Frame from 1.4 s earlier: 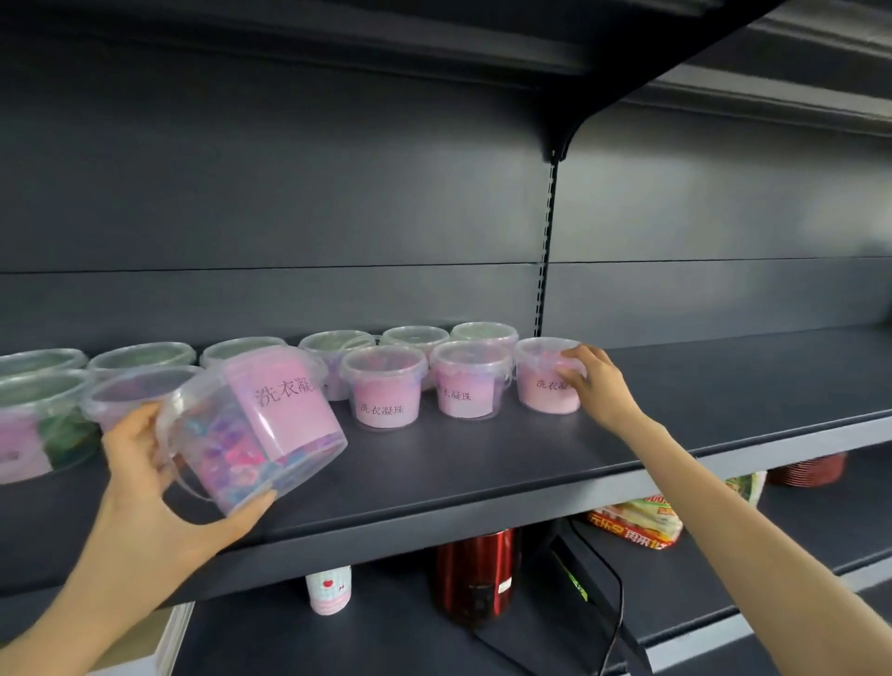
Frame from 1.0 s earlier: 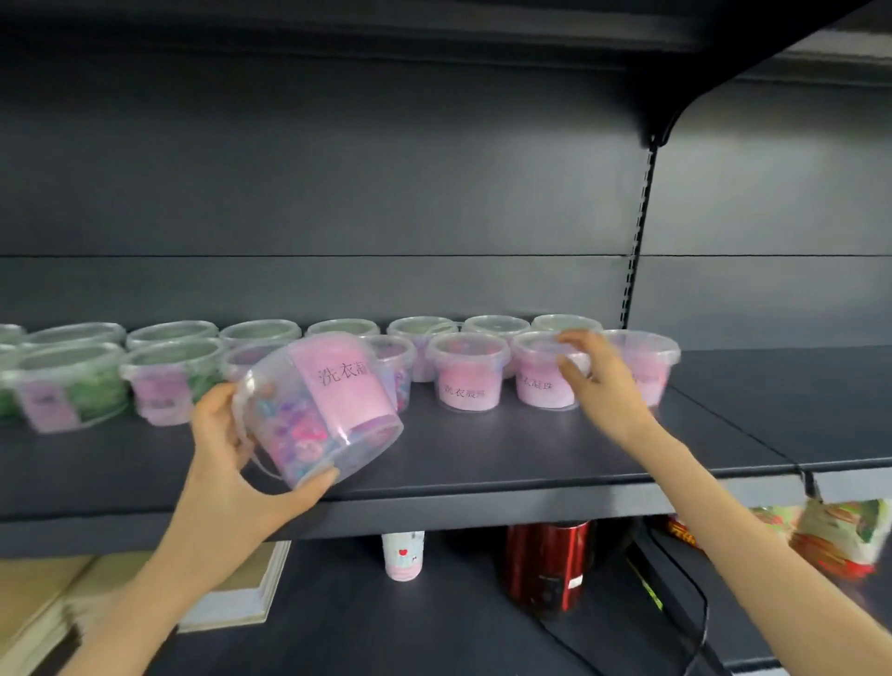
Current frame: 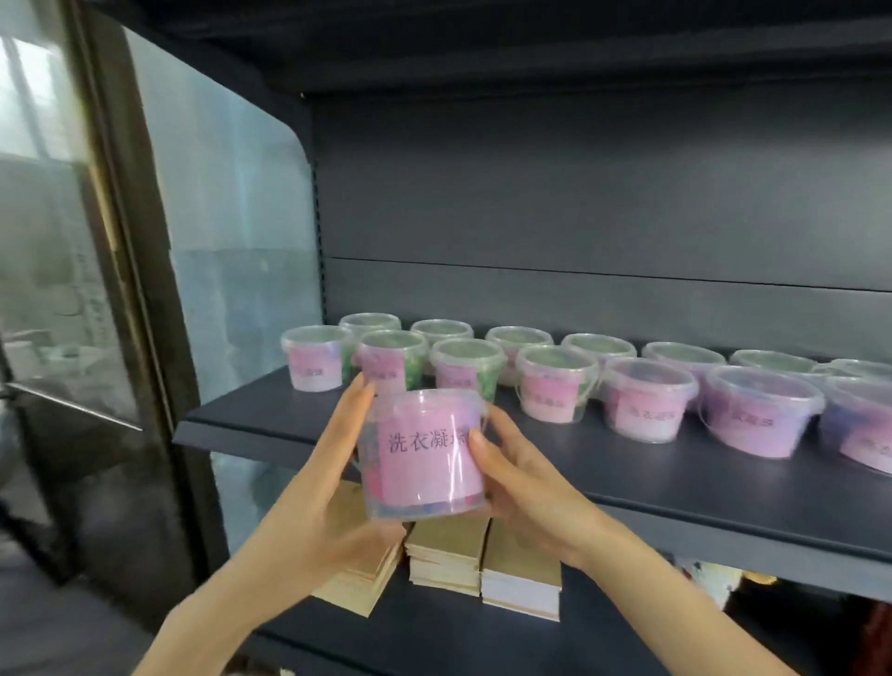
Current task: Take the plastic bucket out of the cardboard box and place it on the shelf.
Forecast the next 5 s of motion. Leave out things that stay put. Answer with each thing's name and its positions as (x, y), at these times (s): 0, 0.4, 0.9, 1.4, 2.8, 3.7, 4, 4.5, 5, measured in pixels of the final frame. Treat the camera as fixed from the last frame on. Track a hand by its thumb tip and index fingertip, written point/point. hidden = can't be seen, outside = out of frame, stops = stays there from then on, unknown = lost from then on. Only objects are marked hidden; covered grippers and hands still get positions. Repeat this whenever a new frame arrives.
clear plastic bucket with pink label: (424, 453) (288, 393) (282, 385) stops
left hand: (409, 445)/(367, 358) (249, 358)/(266, 340) (247, 364)/(253, 341) (263, 401)/(256, 372) outside outside outside outside outside
right hand: (463, 440)/(448, 400) (282, 384)/(321, 344) (297, 388)/(324, 342) (438, 437)/(481, 420) unknown

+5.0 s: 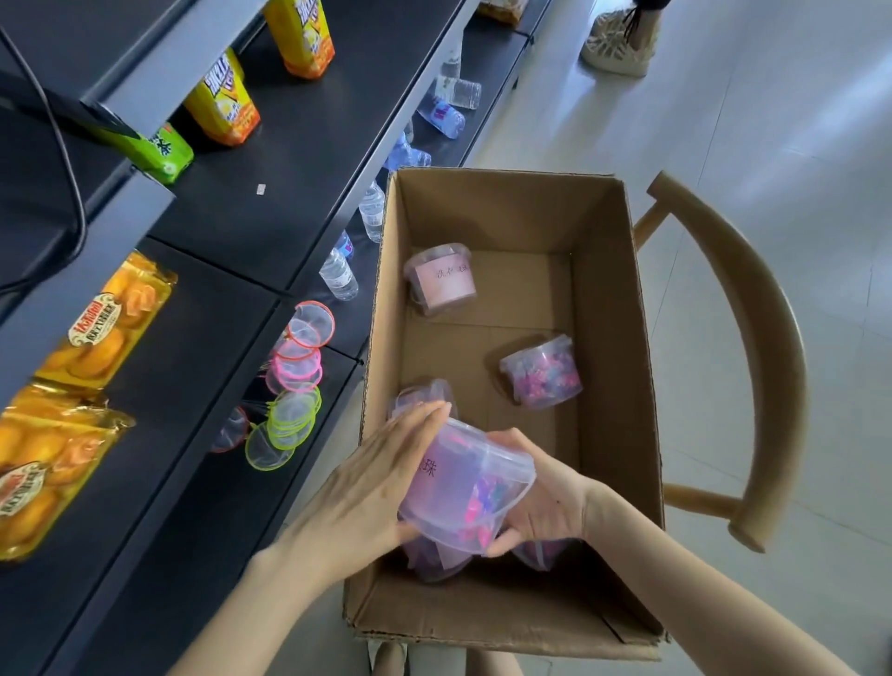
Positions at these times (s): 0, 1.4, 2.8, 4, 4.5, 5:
clear plastic bucket with pink label: (463, 485) (258, 433) hidden hidden hidden hidden
clear plastic bucket with pink label: (541, 372) (513, 358) hidden hidden hidden hidden
left hand: (445, 518)/(446, 400) (268, 514)/(200, 387) unknown
right hand: (477, 436)/(447, 480) (508, 397)/(535, 305) unknown

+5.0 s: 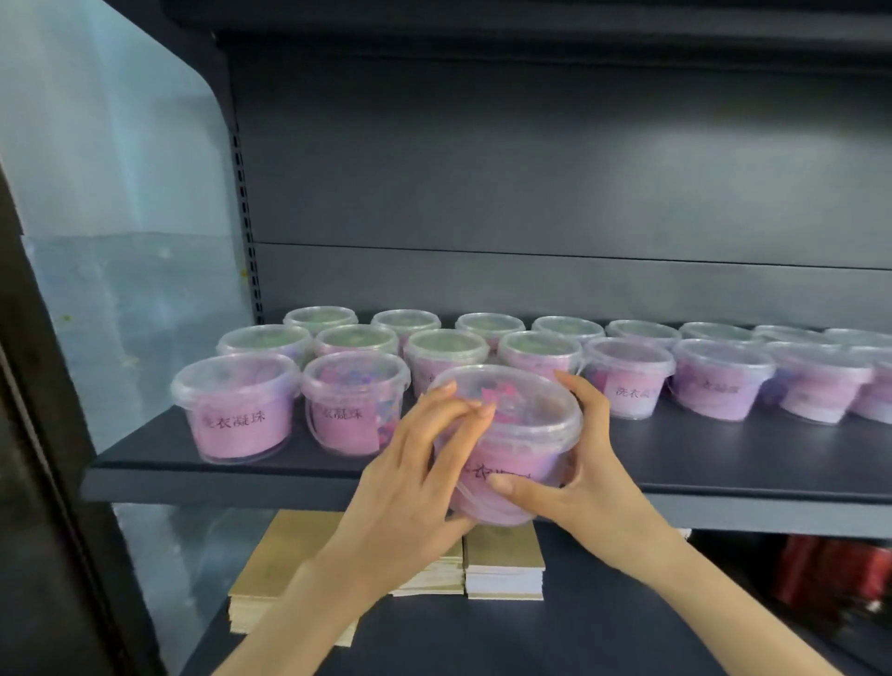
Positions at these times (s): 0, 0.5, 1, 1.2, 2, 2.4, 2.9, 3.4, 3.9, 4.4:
clear plastic bucket with pink label: (505, 442) (509, 410) (486, 406) (488, 405) (463, 396) stops
left hand: (484, 483)/(479, 395) (274, 395)/(255, 363) (242, 397)/(238, 382) (234, 392)/(228, 370) (549, 530)/(491, 481) outside/(776, 674) outside outside outside outside
right hand: (498, 491)/(542, 382) (489, 433)/(544, 356) (463, 429)/(512, 363) (471, 431)/(519, 365) outside outside outside outside outside outside

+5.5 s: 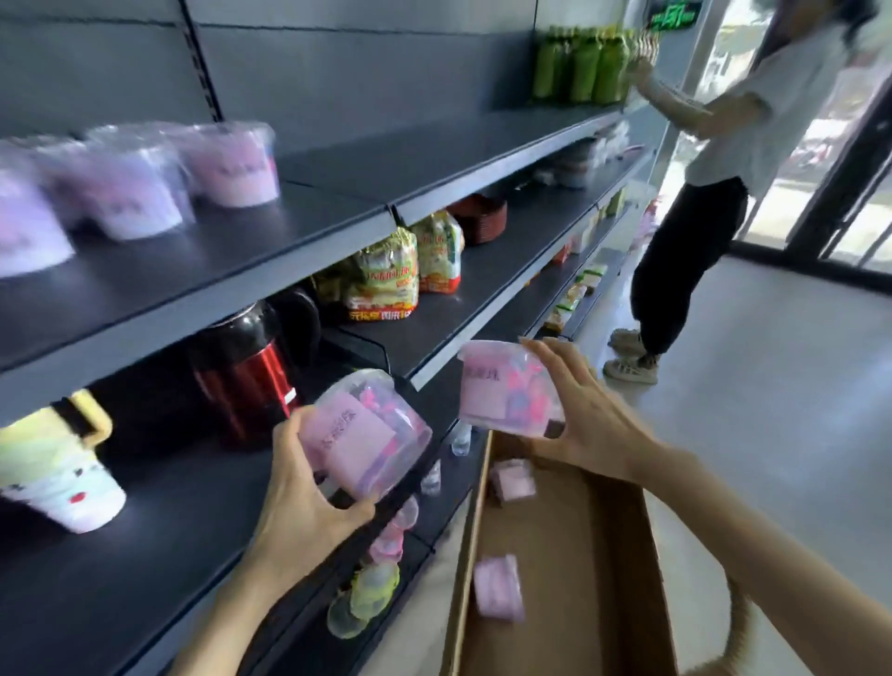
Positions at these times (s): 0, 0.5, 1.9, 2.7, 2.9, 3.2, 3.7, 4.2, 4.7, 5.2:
clear plastic bucket with pink label: (509, 387) (403, 334) outside hidden hidden hidden hidden hidden hidden hidden
clear plastic bucket with pink label: (362, 435) (38, 509) hidden hidden hidden hidden outside outside outside outside
left hand: (391, 496)/(333, 407) (90, 649)/outside unknown
right hand: (511, 442)/(520, 332) (444, 386)/(395, 246) outside unknown

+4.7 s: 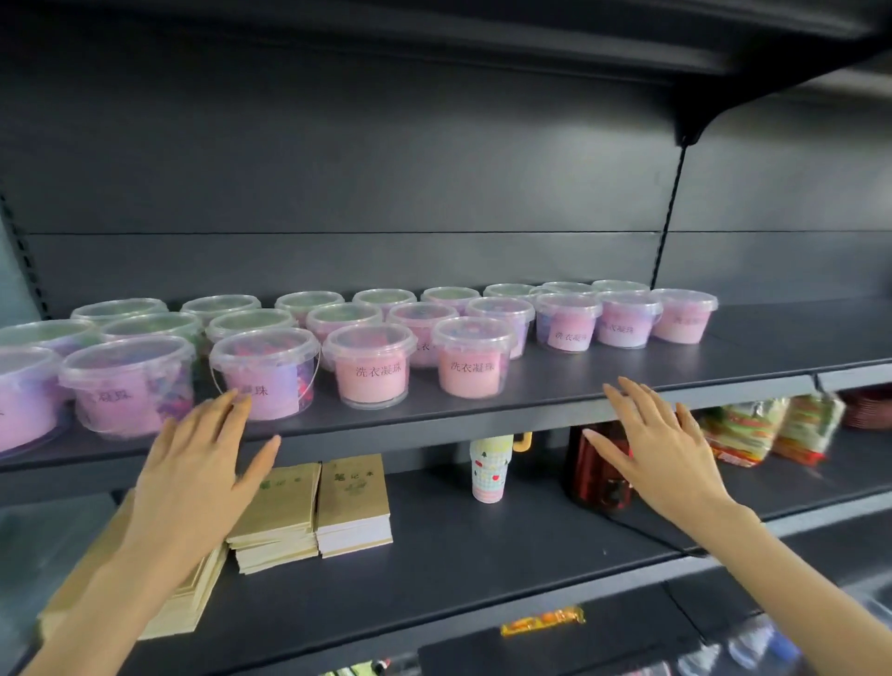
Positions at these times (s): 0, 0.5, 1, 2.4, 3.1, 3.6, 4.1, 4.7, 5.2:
clear plastic bucket with pink label: hidden outside outside outside outside outside outside (629, 536) (332, 448)
clear plastic bucket with pink label: hidden outside outside outside outside outside outside (810, 558) (684, 420)
left hand: (274, 448)/(239, 425) (444, 509)/(398, 485) (634, 639)/(584, 608) outside outside outside outside/(821, 656) (626, 596)/(608, 468) (351, 551)/(304, 382)
right hand: (592, 431)/(612, 398) (827, 568)/(844, 531) outside outside outside outside outside (830, 623)/(814, 486) (699, 487)/(687, 350)

